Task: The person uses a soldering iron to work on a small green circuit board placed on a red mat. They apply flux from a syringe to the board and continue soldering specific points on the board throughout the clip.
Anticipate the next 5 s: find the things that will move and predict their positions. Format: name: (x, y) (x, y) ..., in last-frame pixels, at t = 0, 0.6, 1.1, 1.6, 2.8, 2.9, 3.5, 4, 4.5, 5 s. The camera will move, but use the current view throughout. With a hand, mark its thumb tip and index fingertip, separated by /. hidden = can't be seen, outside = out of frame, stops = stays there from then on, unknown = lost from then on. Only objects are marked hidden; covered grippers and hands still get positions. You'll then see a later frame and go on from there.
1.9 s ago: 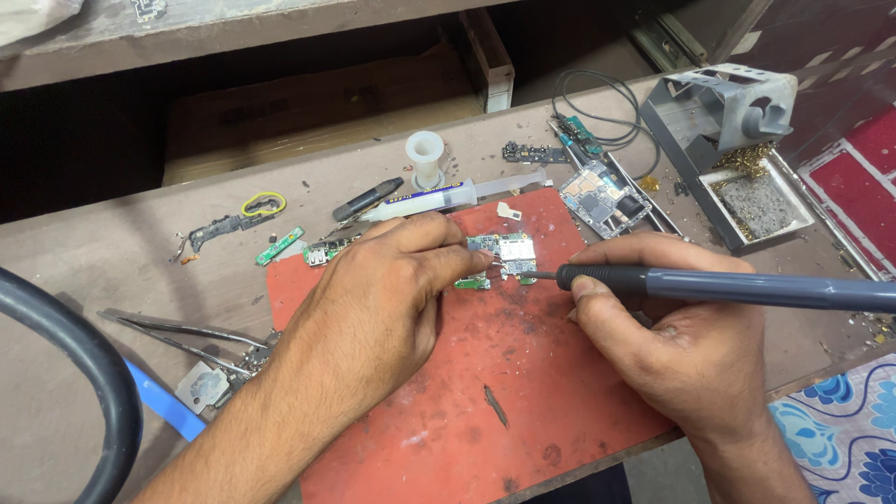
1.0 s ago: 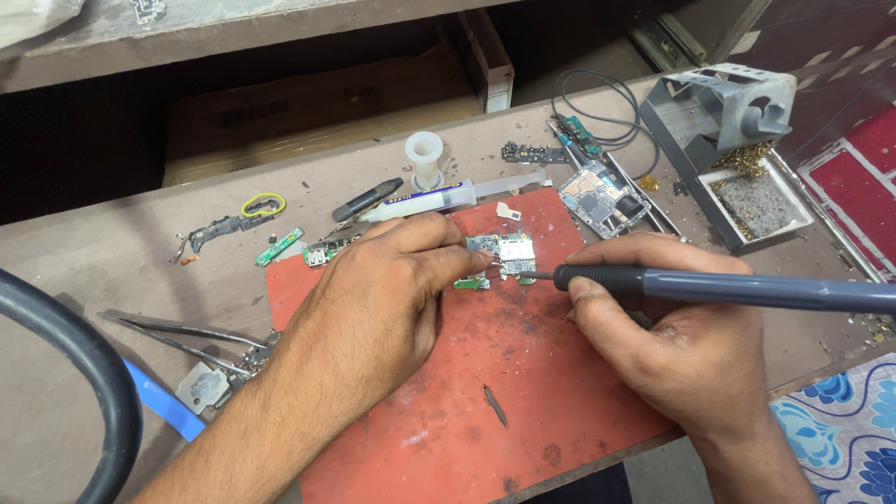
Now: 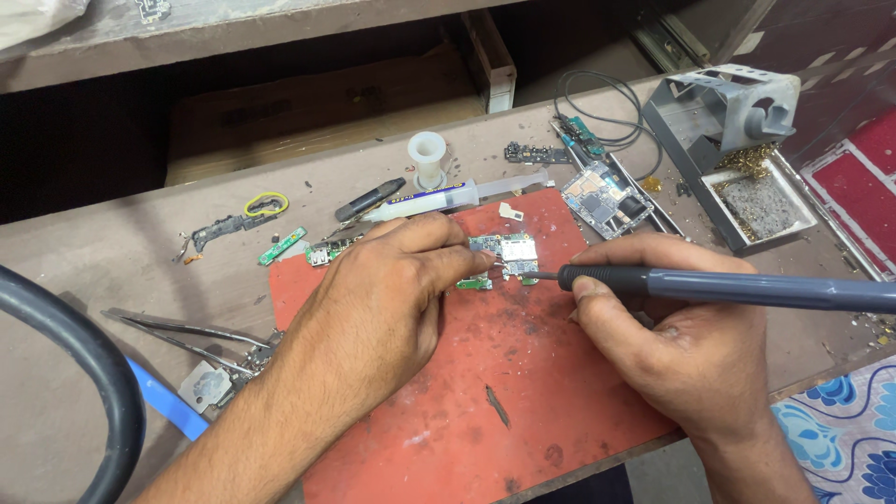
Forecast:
blue-grey soldering iron: (708, 286) (728, 287) (701, 292) (697, 301) (698, 308) (698, 306) (699, 299) (699, 300) (699, 300) (713, 292)
right hand: (585, 285)/(575, 266) (601, 274)/(593, 255) (577, 288)/(569, 270) (577, 302)/(562, 272) (577, 305)/(562, 277) (576, 304)/(563, 275) (578, 302)/(565, 272) (579, 303)/(565, 274) (580, 302)/(567, 274) (595, 286)/(580, 262)

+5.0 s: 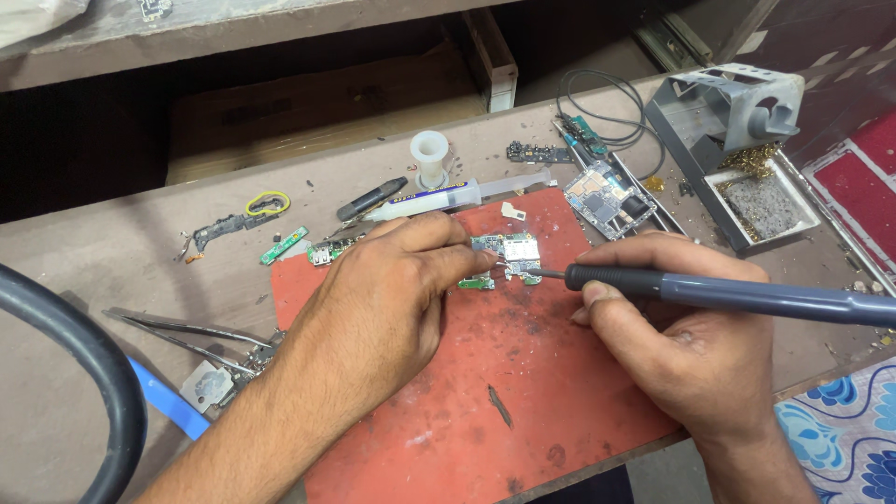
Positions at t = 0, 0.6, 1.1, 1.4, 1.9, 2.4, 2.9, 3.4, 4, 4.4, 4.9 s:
blue-grey soldering iron: (718, 293) (715, 307) (710, 318) (710, 318) (715, 314) (713, 316) (713, 315) (734, 300) (736, 292) stops
right hand: (599, 287)/(584, 262) (596, 301)/(587, 277) (595, 306)/(584, 282) (593, 304)/(584, 282) (595, 305)/(584, 280) (592, 302)/(585, 280) (592, 301)/(585, 281) (612, 288)/(599, 261) (615, 288)/(603, 270) stops

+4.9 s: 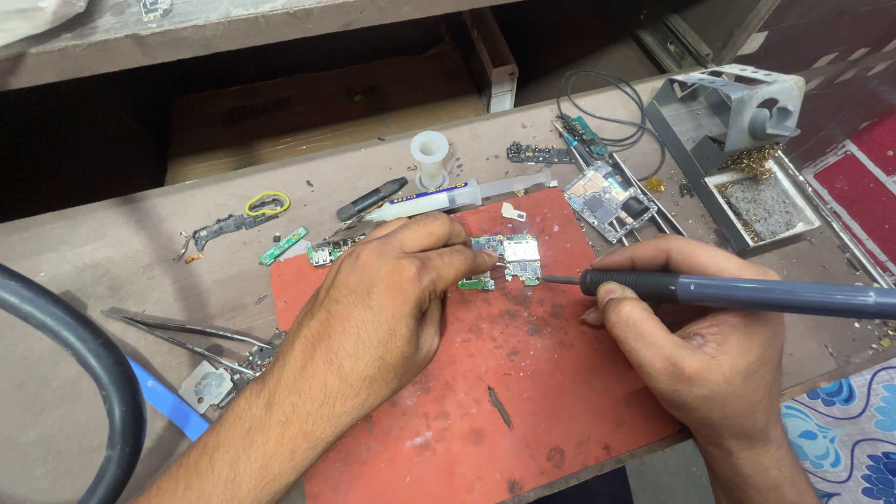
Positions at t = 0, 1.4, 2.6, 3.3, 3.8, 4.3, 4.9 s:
blue-grey soldering iron: (732, 293) (732, 292) (736, 268) stops
right hand: (611, 288)/(598, 271) (612, 287)/(600, 270) (619, 259)/(607, 267) stops

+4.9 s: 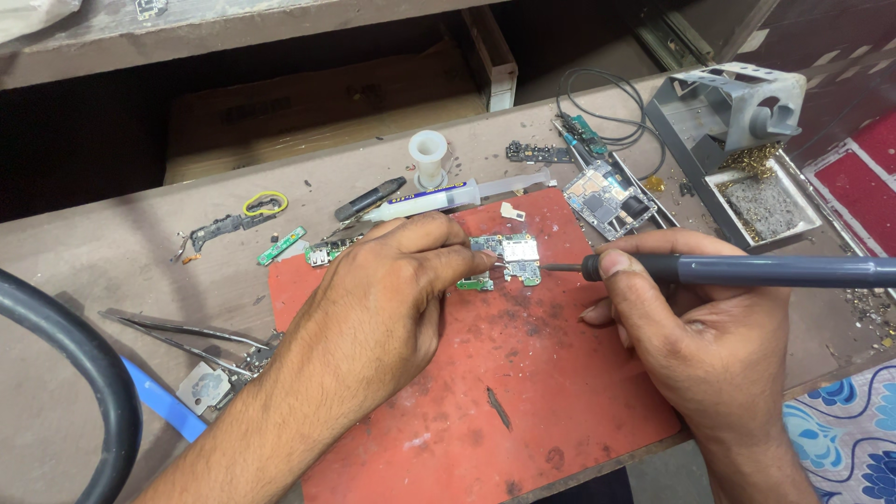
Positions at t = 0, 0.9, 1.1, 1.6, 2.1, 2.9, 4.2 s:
blue-grey soldering iron: (734, 270) (728, 275) (728, 276) (727, 272) (723, 245) stops
right hand: (613, 257)/(606, 256) (604, 265)/(597, 250) (606, 267)/(597, 249) (602, 264)/(597, 248) (599, 254)/(593, 247) (590, 259)/(585, 246) (591, 261)/(583, 248)

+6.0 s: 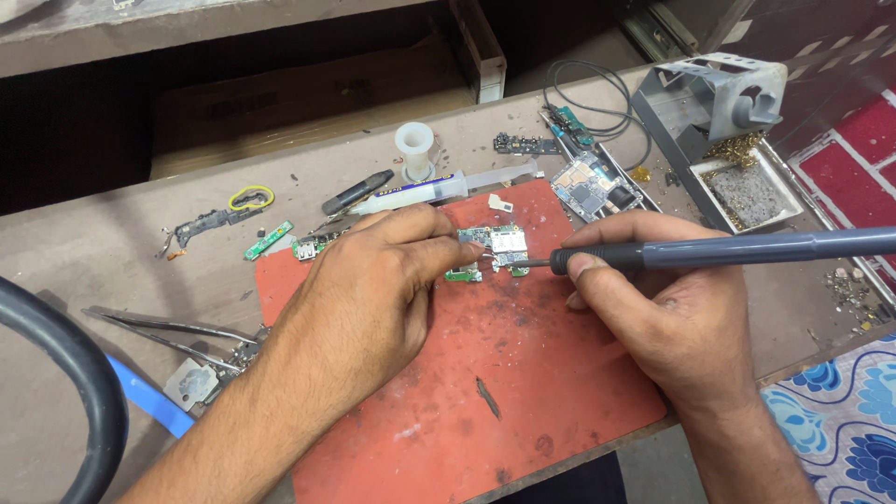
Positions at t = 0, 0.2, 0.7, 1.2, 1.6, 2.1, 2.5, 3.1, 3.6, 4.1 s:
blue-grey soldering iron: (704, 252) (705, 251) (704, 253) (700, 251) (698, 251) (699, 253) (701, 237) (696, 207) (701, 233) (701, 245)
right hand: (582, 264)/(571, 251) (581, 264)/(570, 252) (584, 264)/(574, 253) (583, 264)/(572, 254) (580, 262)/(570, 253) (584, 262)/(572, 252) (581, 255)/(573, 246) (579, 245)/(572, 245) (580, 253)/(571, 250) (583, 257)/(572, 254)

